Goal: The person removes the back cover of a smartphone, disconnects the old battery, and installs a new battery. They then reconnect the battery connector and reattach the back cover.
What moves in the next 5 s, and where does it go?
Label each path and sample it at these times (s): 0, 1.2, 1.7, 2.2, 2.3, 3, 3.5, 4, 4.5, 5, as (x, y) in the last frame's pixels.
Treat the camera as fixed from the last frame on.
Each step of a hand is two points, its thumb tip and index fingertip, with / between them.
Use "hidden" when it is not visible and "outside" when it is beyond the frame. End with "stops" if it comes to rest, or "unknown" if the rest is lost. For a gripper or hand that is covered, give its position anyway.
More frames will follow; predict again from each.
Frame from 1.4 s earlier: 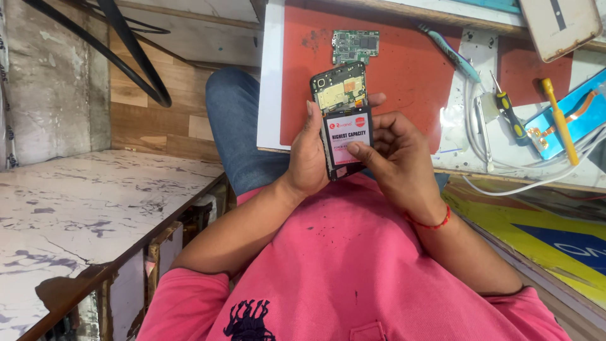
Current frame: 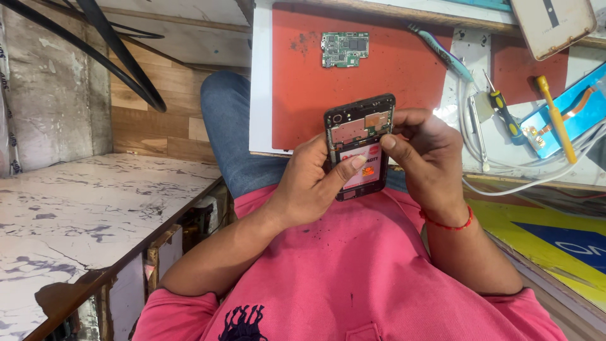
opened black smartphone: (360, 147) (352, 133) (365, 126) (380, 121) (385, 118) (381, 114) (388, 116) (365, 113) (372, 133) (373, 139)
phone battery with white label: (361, 166) (361, 152) (371, 146) hidden hidden hidden hidden (370, 138) (372, 153) (372, 160)
left hand: (361, 158)/(366, 138) (358, 149)/(361, 131) (366, 145)/(369, 123) (376, 138)/(383, 108) (378, 136)/(385, 104) (374, 135)/(381, 106) (379, 137)/(385, 107) (370, 131)/(374, 110) (376, 142)/(384, 122) (372, 133)/(377, 137)
right hand: (385, 139)/(386, 117) (377, 154)/(421, 137) (370, 144)/(418, 131) (384, 133)/(440, 112) (384, 132)/(439, 119) (386, 132)/(444, 123) (397, 139)/(454, 126) (383, 134)/(398, 122) (392, 135)/(386, 122) (381, 128)/(393, 124)

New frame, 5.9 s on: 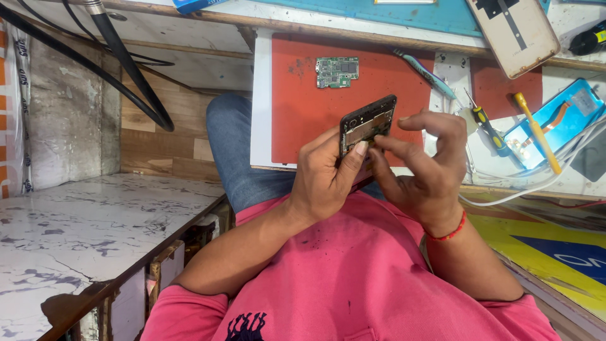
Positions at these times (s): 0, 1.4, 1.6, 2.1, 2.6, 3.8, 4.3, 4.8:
opened black smartphone: (365, 135) (362, 128) (356, 134) (346, 165) (340, 144) (367, 115) stops
phone battery with white label: (365, 165) (363, 159) (358, 162) (374, 174) (379, 151) (381, 147) (387, 148) (367, 151)
left hand: (363, 142)/(369, 132) (353, 124)/(369, 123) (335, 125)/(364, 121) (346, 155)/(344, 144) (337, 150)/(302, 94) (384, 142)/(382, 135) (383, 162)/(390, 152) (366, 173)/(376, 174)
right hand: (376, 149)/(382, 140) (371, 121)/(378, 117) (372, 136)/(379, 129) (391, 153)/(395, 151) (400, 125)/(403, 124) (397, 131)/(397, 131) (395, 141)/(396, 149) (412, 125)/(411, 128)

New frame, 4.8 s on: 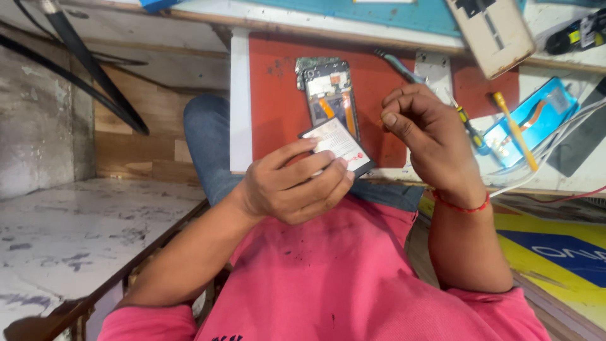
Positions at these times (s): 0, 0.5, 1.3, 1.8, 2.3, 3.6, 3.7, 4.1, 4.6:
opened black smartphone: (331, 104) (331, 104) (331, 104) (319, 116) (324, 116) (334, 142) (339, 146) stops
phone battery with white label: (336, 150) (293, 147) (374, 126) (370, 123) (342, 132) (339, 157) (343, 161) stops
left hand: (337, 174)/(347, 175) (271, 141)/(274, 136) (272, 125)/(272, 109) (311, 117)/(284, 87) (320, 131)/(316, 101) (325, 153)/(331, 137) (332, 155)/(337, 141) (334, 155)/(339, 141) (336, 150)/(341, 140)
right hand: (386, 119)/(385, 122) (388, 143)/(392, 129) (383, 127)/(375, 120) (382, 122)/(370, 111) (356, 130)/(355, 119) (369, 136)/(363, 120) (368, 131)/(364, 119) (364, 135)/(365, 122) (358, 135)/(370, 115)

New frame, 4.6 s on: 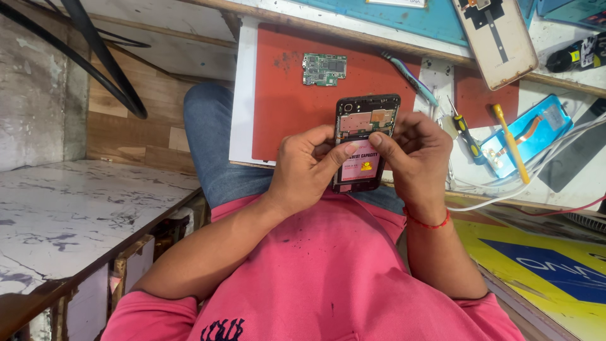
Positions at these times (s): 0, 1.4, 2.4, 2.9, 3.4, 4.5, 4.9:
opened black smartphone: (364, 143) (362, 138) (358, 138) (356, 144) (361, 149) (368, 154) (371, 155)
phone battery with white label: (360, 161) (353, 163) (351, 163) (354, 164) (358, 167) (365, 171) (366, 172)
left hand: (352, 147)/(357, 138) (349, 150)/(353, 134) (347, 146)/(350, 139) (346, 150)/(351, 143) (352, 160)/(355, 145) (355, 156)/(360, 147) (359, 157)/(362, 150)
right hand: (374, 134)/(388, 116) (362, 149)/(384, 132) (358, 146)/(392, 131) (370, 152)/(377, 144) (373, 145)/(379, 142) (389, 149)/(413, 139) (389, 147)/(415, 140)

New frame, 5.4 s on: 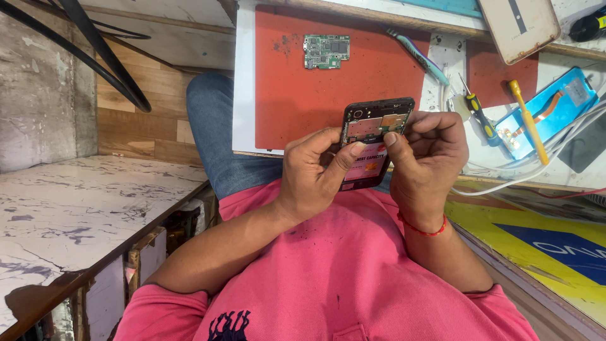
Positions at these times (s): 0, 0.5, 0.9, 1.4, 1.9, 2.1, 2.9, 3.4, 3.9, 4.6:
opened black smartphone: (372, 143) (376, 142) (375, 142) (377, 144) (380, 149) (380, 148) (373, 150) (376, 146) (359, 149) (348, 156)
phone battery with white label: (366, 161) (370, 160) (369, 161) (370, 163) (372, 166) (372, 166) (367, 168) (368, 164) (359, 167) (356, 176)
left hand: (359, 146)/(362, 137) (362, 146)/(364, 131) (361, 146)/(362, 133) (363, 147)/(364, 135) (365, 154)/(365, 142) (365, 154)/(365, 142) (359, 152)/(357, 145) (360, 155)/(359, 143) (343, 148)/(351, 146) (346, 152)/(356, 132)
right hand: (390, 135)/(420, 127) (395, 133)/(422, 128) (395, 133)/(427, 133) (396, 135)/(431, 138) (401, 142)/(433, 130) (398, 143)/(437, 137) (411, 147)/(440, 126) (401, 144)/(431, 123) (370, 153)/(396, 119) (364, 167)/(384, 144)

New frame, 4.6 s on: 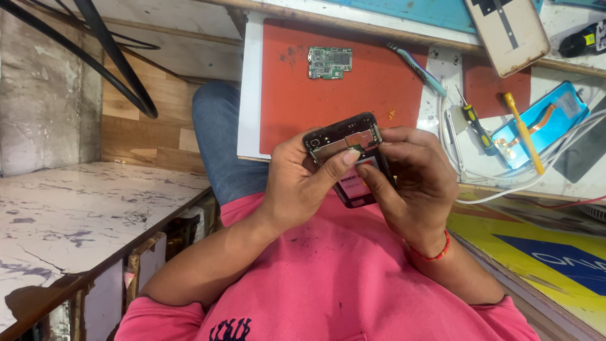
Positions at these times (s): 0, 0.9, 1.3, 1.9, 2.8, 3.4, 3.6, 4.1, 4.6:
opened black smartphone: (350, 159) (363, 158) (365, 159) (365, 158) (366, 159) (364, 160) (361, 154) (363, 160) (370, 157)
phone battery with white label: (358, 178) (370, 176) (370, 177) (371, 178) (367, 181) (366, 180) (364, 178) (359, 177) (359, 181)
left hand: (349, 155)/(358, 136) (362, 162)/(366, 141) (365, 162)/(366, 142) (363, 161)/(365, 142) (365, 163)/(365, 143) (363, 162)/(363, 144) (364, 158)/(361, 136) (340, 159)/(355, 144) (349, 163)/(356, 147)
right hand: (366, 170)/(385, 148) (385, 154)/(410, 140) (385, 154)/(414, 140) (390, 156)/(400, 136) (383, 154)/(400, 138) (381, 156)/(394, 139) (379, 147)/(386, 130) (383, 151)/(393, 128) (365, 158)/(398, 121)

